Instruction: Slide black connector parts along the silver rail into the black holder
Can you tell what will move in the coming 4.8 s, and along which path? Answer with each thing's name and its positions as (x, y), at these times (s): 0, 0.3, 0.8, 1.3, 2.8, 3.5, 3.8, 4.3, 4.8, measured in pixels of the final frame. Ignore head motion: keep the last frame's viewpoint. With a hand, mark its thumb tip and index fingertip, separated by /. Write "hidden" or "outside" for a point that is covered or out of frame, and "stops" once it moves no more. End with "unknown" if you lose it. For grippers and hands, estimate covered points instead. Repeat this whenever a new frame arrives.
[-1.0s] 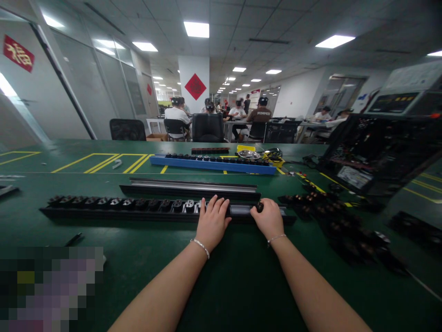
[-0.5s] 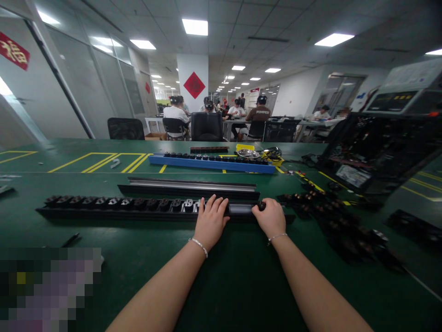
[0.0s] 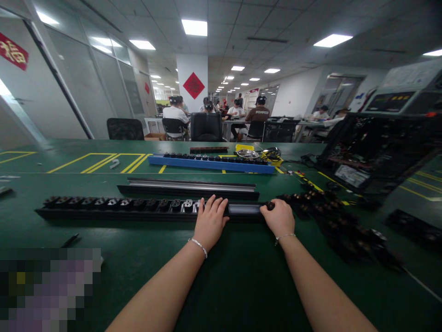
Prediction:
black socket connector module: (270, 206) (272, 206) (273, 206) (277, 206) (288, 206) (294, 207) (301, 206) (314, 217) hidden
right hand: (265, 206)/(268, 205) (267, 206)/(269, 205) (269, 206)/(271, 207) (272, 206)/(275, 206) (281, 206)/(285, 204) (287, 206)/(291, 205) (294, 206)/(298, 205) (306, 219)/(310, 217) (307, 213)/(311, 209)

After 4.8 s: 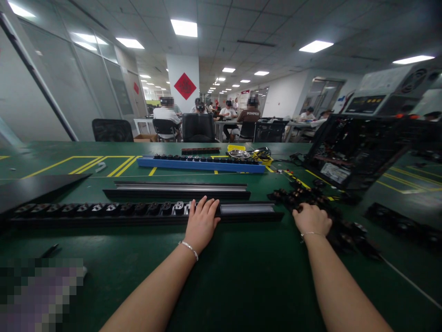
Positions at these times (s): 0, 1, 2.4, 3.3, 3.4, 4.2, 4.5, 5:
black socket connector module: hidden (215, 208) (224, 207) (234, 207) (234, 207) (238, 206) (240, 206) (244, 206)
left hand: (218, 217)/(220, 202) (213, 210)/(211, 198) (207, 210)/(210, 199) (208, 209)/(209, 199) unknown
right hand: (296, 210)/(299, 206) (289, 195)/(291, 199) (221, 208)/(223, 204) (231, 207)/(233, 204) (231, 207)/(232, 204) (236, 207)/(236, 203) (237, 207)/(239, 203) (242, 207)/(244, 202)

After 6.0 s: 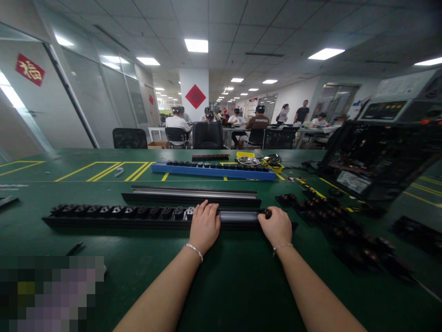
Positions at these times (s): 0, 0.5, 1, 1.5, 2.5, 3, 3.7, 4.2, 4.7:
black socket connector module: (267, 213) (274, 212) (280, 213) (287, 213) (296, 214) (308, 215) (325, 225) hidden hidden
right hand: (264, 214)/(267, 210) (271, 214)/(273, 211) (276, 214)/(278, 212) (282, 213)/(284, 211) (289, 213)/(294, 211) (300, 214)/(305, 213) (318, 229)/(320, 224) (300, 211)/(300, 212) (214, 214)/(220, 206)

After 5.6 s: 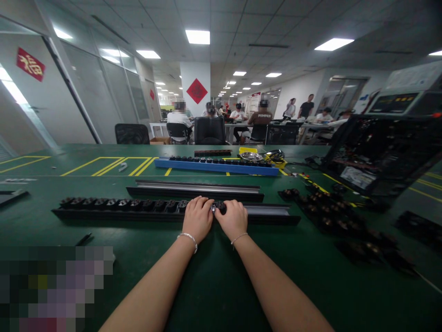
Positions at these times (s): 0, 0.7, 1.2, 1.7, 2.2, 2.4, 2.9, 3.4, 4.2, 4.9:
black socket connector module: (222, 207) (225, 207) (229, 208) (229, 207) (233, 206) (235, 206) (238, 206) (243, 207) (245, 207) (249, 207)
left hand: (210, 210)/(214, 201) (213, 212)/(216, 208) (217, 217)/(216, 215) stops
right hand: (219, 209)/(223, 207) (222, 208)/(226, 208) (226, 209)/(229, 207) (227, 208)/(230, 207) (231, 207)/(234, 206) (233, 207)/(236, 206) (235, 207)/(238, 206) (240, 208)/(243, 206) (243, 207)/(246, 206) (246, 207)/(248, 206)

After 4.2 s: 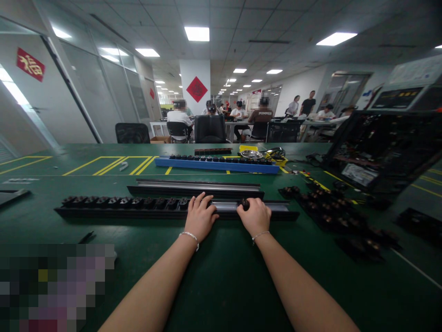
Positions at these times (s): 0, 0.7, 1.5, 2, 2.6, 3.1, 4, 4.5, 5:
black socket connector module: (245, 205) (249, 204) (257, 204) (261, 203) (266, 203) (266, 204) (270, 204) (275, 204) (281, 204)
right hand: (243, 205)/(246, 204) (246, 205)/(248, 204) (253, 205)/(257, 204) (257, 204)/(260, 203) (262, 204)/(265, 204) (264, 206)/(265, 203) (267, 206)/(269, 204) (272, 206)/(275, 204) (277, 205)/(281, 204)

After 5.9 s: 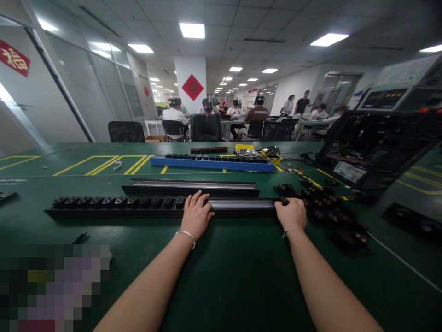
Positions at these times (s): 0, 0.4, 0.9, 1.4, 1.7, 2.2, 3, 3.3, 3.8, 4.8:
black socket connector module: (285, 201) (288, 202) (292, 202) (306, 204) (300, 202) (295, 198) hidden hidden hidden hidden
right hand: (280, 202)/(283, 201) (283, 202)/(287, 201) (287, 202)/(290, 201) (299, 204)/(303, 201) (293, 204)/(297, 199) (289, 199)/(294, 195) (248, 205)/(245, 204) (248, 205)/(246, 207) stops

